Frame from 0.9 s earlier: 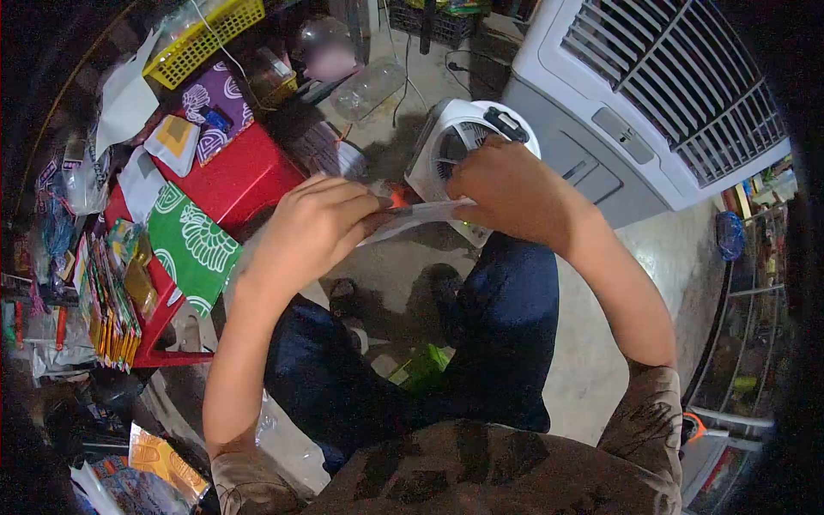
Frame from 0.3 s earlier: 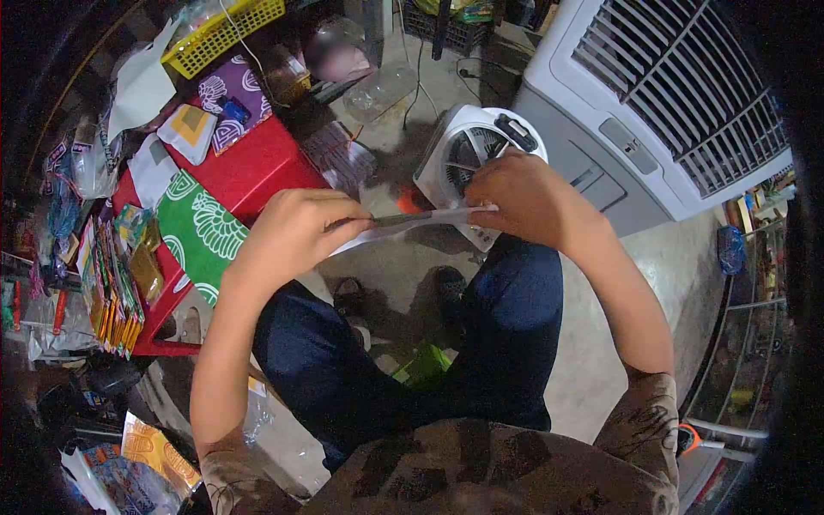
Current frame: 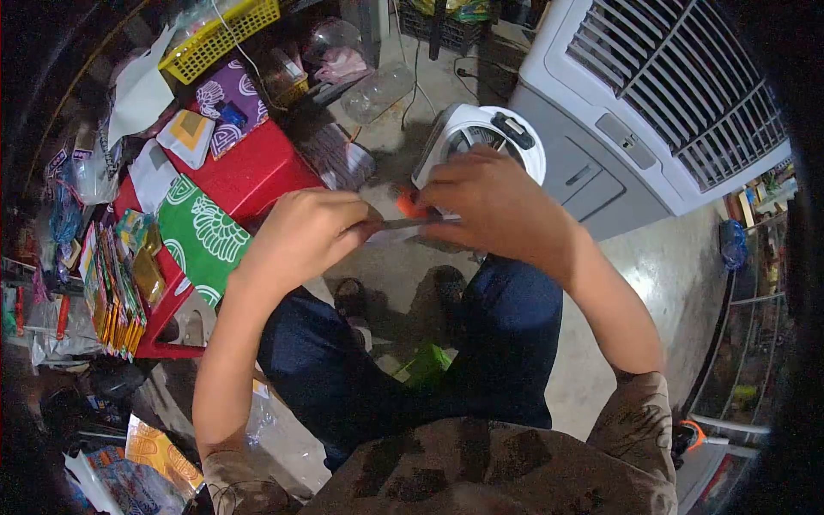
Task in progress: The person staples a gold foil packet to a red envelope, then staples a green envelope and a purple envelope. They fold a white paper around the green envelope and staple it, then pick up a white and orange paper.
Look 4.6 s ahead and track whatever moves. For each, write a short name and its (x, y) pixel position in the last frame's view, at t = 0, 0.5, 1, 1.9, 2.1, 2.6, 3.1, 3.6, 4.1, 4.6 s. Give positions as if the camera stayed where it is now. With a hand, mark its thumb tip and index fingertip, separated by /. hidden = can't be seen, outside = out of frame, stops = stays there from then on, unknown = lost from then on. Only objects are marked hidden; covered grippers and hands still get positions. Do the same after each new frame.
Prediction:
white paper with silver patch: (402, 230) (397, 223) (381, 211) (247, 334) (226, 321) (194, 236) (194, 236) (180, 243) stops
left hand: (360, 231)/(361, 218) (351, 222)/(347, 212) (326, 216)/(324, 206) (218, 353)/(215, 341) (185, 336)/(180, 324) (182, 274)/(161, 253) (212, 289)/(184, 253) (180, 262)/(166, 243) (185, 204)/(172, 193) (196, 199)/(183, 188)
right hand: (434, 225)/(434, 206) (448, 215)/(447, 204) (499, 190)/(496, 171) (236, 343)/(223, 327) (215, 322)/(215, 309) (192, 208)/(201, 209) (198, 213)/(216, 211) (179, 157)/(176, 137) (192, 150)/(186, 132) (192, 141)/(189, 124)

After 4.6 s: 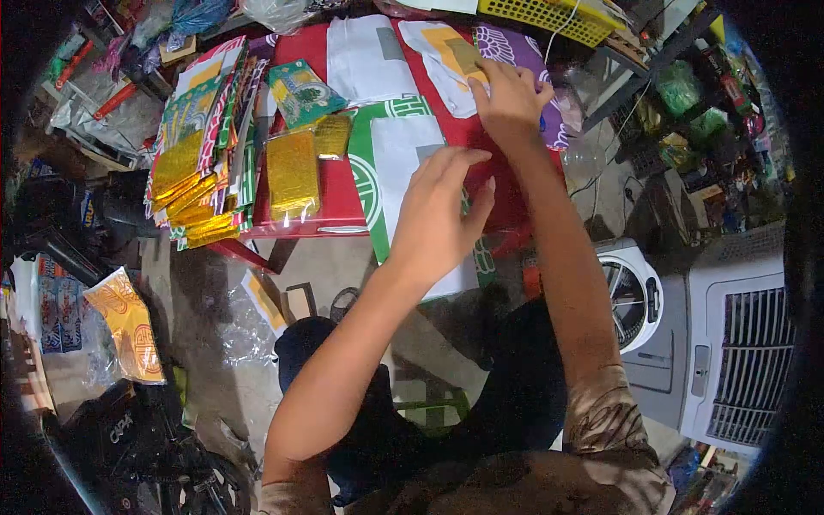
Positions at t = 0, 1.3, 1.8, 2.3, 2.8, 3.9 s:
white and orange paper: (451, 62) (458, 63) (476, 37) (507, 41) (594, 97) (511, 153)
left hand: (488, 186)/(485, 156) (490, 186)/(487, 161) (490, 184)/(486, 161) (490, 183)/(486, 159) (558, 180)/(563, 191) (472, 155)/(481, 145)
right hand: (474, 83)/(482, 62) (495, 90)/(497, 74) (503, 62)/(513, 59) (546, 36)/(560, 42) (668, 123)/(659, 126) (587, 183)/(579, 172)

